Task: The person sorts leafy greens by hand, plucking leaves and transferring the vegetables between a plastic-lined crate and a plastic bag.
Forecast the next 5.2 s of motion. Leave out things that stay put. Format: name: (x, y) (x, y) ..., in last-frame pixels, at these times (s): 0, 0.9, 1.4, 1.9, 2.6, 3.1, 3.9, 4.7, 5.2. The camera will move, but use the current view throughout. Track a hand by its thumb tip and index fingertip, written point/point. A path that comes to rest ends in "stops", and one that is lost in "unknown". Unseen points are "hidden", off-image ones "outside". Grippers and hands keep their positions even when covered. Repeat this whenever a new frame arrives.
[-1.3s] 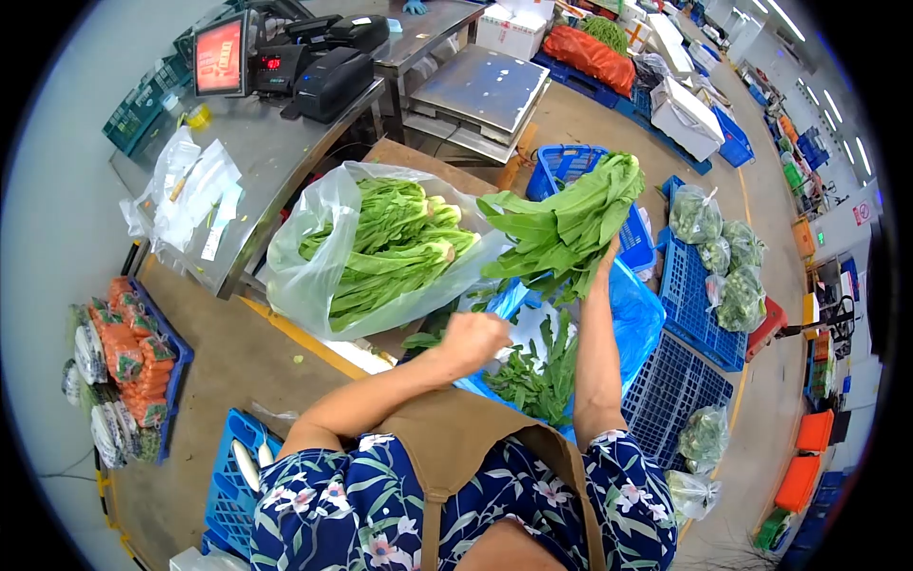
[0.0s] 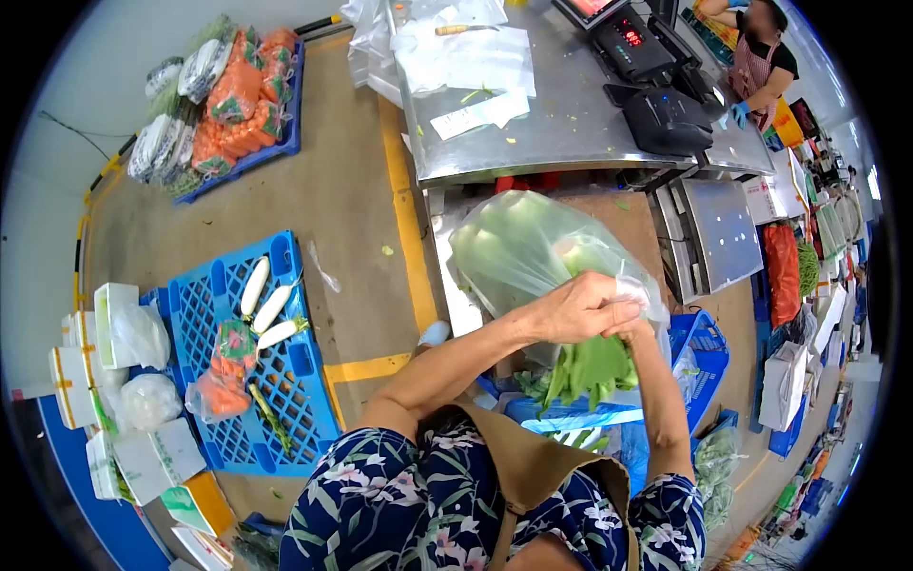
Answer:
bunch of long leafy greens: (588, 350) (586, 316) (593, 291) (598, 302) stops
clear plastic bag of greens: (549, 264) (606, 308) (597, 310) (578, 304) stops
bunch of long leafy greens: (578, 470) (578, 470) (578, 470) (578, 470) (564, 480) (559, 471) (641, 539) (678, 489) (678, 478)
left hand: (638, 313)/(653, 306) (626, 246)/(623, 255) (626, 259)/(629, 260) (629, 299)/(615, 277) (625, 454)/(627, 450) (615, 467)/(618, 463) (651, 492)/(654, 489) (694, 517)/(712, 485) (709, 476)/(706, 480)
right hand: (589, 323)/(576, 296) (570, 253)/(574, 228) (530, 319)/(535, 290) (606, 457)/(616, 451) (588, 472)/(596, 478) (587, 462)/(589, 471) outside (730, 506)/(728, 496) (726, 492)/(731, 483)

